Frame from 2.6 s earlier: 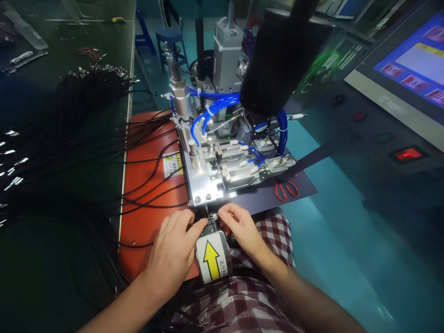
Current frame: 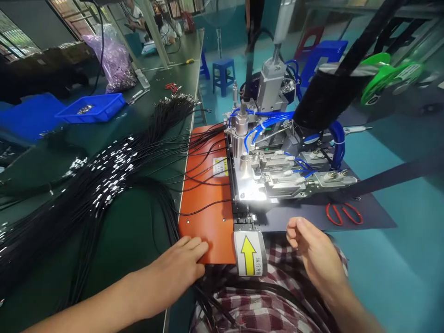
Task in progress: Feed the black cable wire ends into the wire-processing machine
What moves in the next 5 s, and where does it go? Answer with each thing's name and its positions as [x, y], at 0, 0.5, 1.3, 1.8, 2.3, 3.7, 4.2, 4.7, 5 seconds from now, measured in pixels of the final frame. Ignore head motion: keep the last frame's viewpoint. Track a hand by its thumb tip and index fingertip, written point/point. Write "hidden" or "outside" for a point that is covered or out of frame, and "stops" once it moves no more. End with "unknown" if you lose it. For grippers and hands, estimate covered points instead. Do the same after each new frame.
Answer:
black cable with stripped wire ends: hidden [228, 230] [206, 227] stops
left hand: [196, 265]/[198, 284] [221, 235]/[225, 236] [259, 232]/[261, 241] [258, 228]/[261, 239] [258, 227]/[259, 232] [261, 227]/[256, 238] [264, 234]/[257, 241] [259, 225]/[254, 235] [260, 226]/[254, 235]
right hand: [294, 218]/[290, 226] [269, 228]/[263, 238] [266, 229]/[264, 238] [280, 220]/[270, 229] [259, 229]/[259, 237] [262, 232]/[263, 233] [262, 231]/[265, 238] [262, 233]/[263, 235] [260, 230]/[262, 235]

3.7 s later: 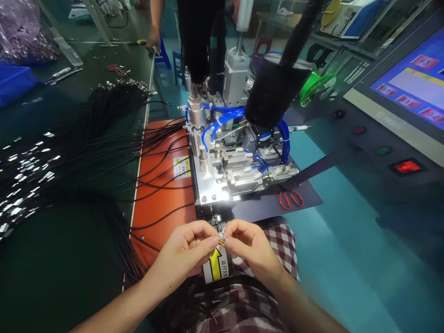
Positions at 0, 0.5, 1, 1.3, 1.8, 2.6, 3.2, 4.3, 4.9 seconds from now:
black cable with stripped wire ends: [156, 248] [156, 249] [156, 250] [156, 250] [157, 251] [158, 249] [156, 249] [158, 238] [158, 239]
left hand: [223, 236]/[218, 247] [226, 242]/[220, 250] [222, 233]/[217, 244] [222, 233]/[217, 244] [224, 235]/[217, 243] [222, 235]/[218, 236] [216, 235]/[217, 229] [207, 226]/[219, 219] [206, 226]/[218, 220]
right hand: [224, 240]/[225, 240] [224, 239]/[228, 245] [224, 240]/[226, 241] [223, 237]/[225, 242] [221, 236]/[224, 239] [223, 234]/[226, 243] [225, 224]/[229, 232] [223, 213]/[226, 219] [224, 214]/[227, 219]

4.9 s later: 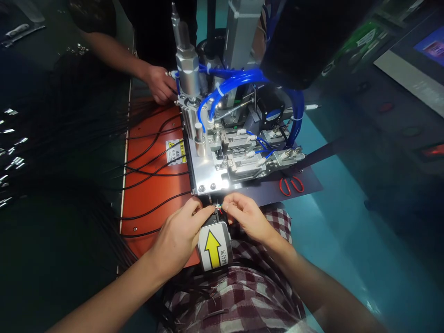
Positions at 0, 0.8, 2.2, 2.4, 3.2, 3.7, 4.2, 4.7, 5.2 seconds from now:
black cable with stripped wire ends: [149, 233] [150, 231] [148, 231] [149, 232] [149, 233] [149, 232] [149, 232] [144, 234] [142, 226]
left hand: [202, 217]/[216, 210] [202, 218]/[215, 210] [202, 219]/[213, 213] [203, 218]/[213, 214] [195, 224]/[213, 209] [200, 224]/[213, 211] [201, 221]/[214, 209] [184, 232]/[196, 213] [175, 246]/[179, 218]

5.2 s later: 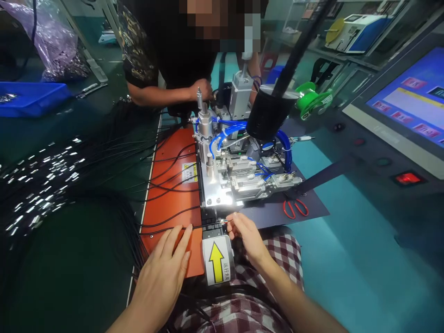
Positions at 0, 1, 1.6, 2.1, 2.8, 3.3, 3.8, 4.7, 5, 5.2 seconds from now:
black cable with stripped wire ends: [160, 232] [173, 212] stops
black cable with stripped wire ends: hidden [169, 290] [181, 279] [187, 267] [182, 279] [188, 259] [186, 256] [175, 249] [172, 252] [172, 253]
left hand: [185, 252]/[191, 227] [155, 280]/[157, 291] [160, 284]/[152, 290] [173, 273]/[153, 295] [182, 275]/[164, 276] [169, 261]/[162, 277] [164, 261]/[161, 278] [232, 247]/[236, 252] [229, 241]/[232, 249] [228, 241]/[231, 248]
right hand: [232, 213]/[228, 222] [249, 221]/[246, 232] [242, 230]/[237, 242] [239, 243]/[232, 270] outside/[219, 309] [234, 277]/[229, 277] [242, 264]/[240, 247] [238, 236]/[241, 242] [242, 226]/[239, 233] [239, 232]/[238, 234]

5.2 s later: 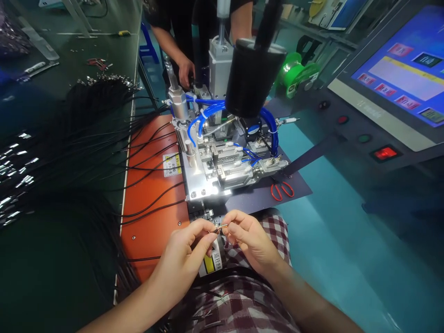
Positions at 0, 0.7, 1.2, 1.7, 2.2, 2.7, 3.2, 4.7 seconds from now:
black cable with stripped wire ends: [153, 258] [151, 259] [151, 258] [149, 262] [146, 266] [147, 267] [147, 267] [143, 245]
left hand: [216, 235]/[219, 242] [216, 235]/[217, 240] [217, 234]/[218, 240] [221, 230]/[222, 231] [221, 229]/[219, 234] [217, 227]/[216, 233] [216, 228]/[216, 232] [197, 219]/[204, 220]
right hand: [226, 225]/[225, 227] [226, 228]/[226, 228] [229, 224]/[225, 228] [219, 233]/[222, 239] [224, 230]/[223, 234] [219, 229]/[223, 236] [220, 229]/[223, 236] [216, 208]/[221, 216]

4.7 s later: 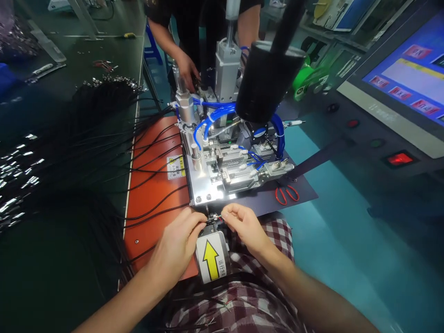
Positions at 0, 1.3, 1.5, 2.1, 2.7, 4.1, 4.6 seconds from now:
black cable with stripped wire ends: [147, 250] [151, 241] stops
right hand: [222, 213]/[226, 221] [220, 213]/[222, 220] [220, 213]/[221, 219] [222, 213]/[220, 220] [215, 214]/[213, 217] [218, 214]/[220, 219] [219, 212]/[219, 216]

